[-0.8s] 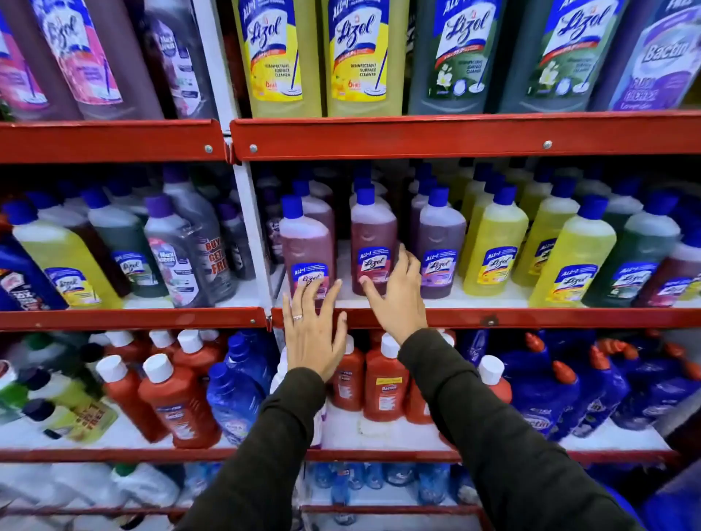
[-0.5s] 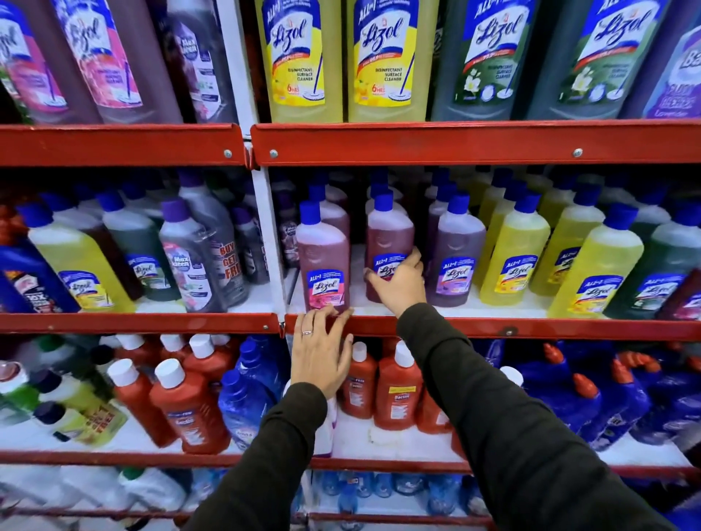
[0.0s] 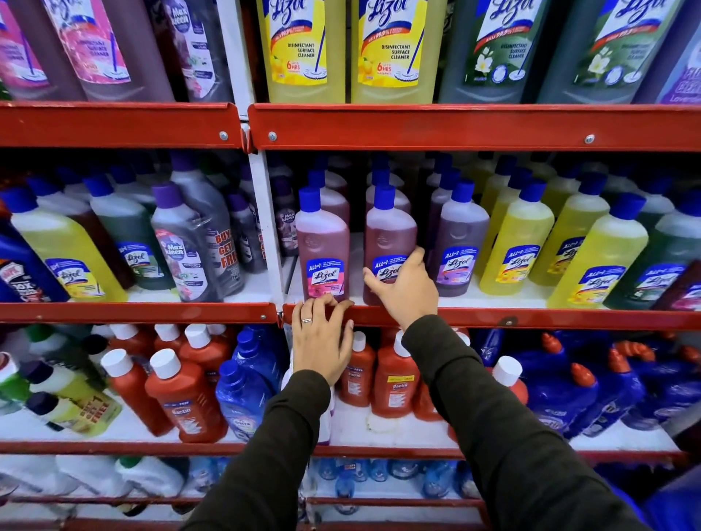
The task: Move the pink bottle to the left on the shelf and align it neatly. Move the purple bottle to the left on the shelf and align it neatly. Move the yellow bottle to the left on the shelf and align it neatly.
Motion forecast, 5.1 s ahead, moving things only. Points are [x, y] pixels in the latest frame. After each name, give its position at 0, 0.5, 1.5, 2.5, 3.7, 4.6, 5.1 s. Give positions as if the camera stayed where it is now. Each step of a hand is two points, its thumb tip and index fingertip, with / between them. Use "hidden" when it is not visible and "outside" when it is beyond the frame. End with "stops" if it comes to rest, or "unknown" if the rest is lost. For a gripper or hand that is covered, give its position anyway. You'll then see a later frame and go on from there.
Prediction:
yellow Lizol bottle with blue cap: [518, 240] [518, 240] [518, 240] [521, 243] [534, 251] stops
left hand: [345, 323]/[341, 307] [345, 318]/[341, 309] [346, 317]/[338, 310] [343, 312]/[339, 311] [540, 274]/[513, 251] [476, 275]/[436, 251] [459, 273]/[437, 249]
right hand: [364, 268]/[412, 252] [384, 266]/[425, 250] [427, 280]/[482, 262] [489, 274]/[539, 261] [565, 264]/[551, 254] [510, 275]/[504, 252] [499, 269]/[489, 251]

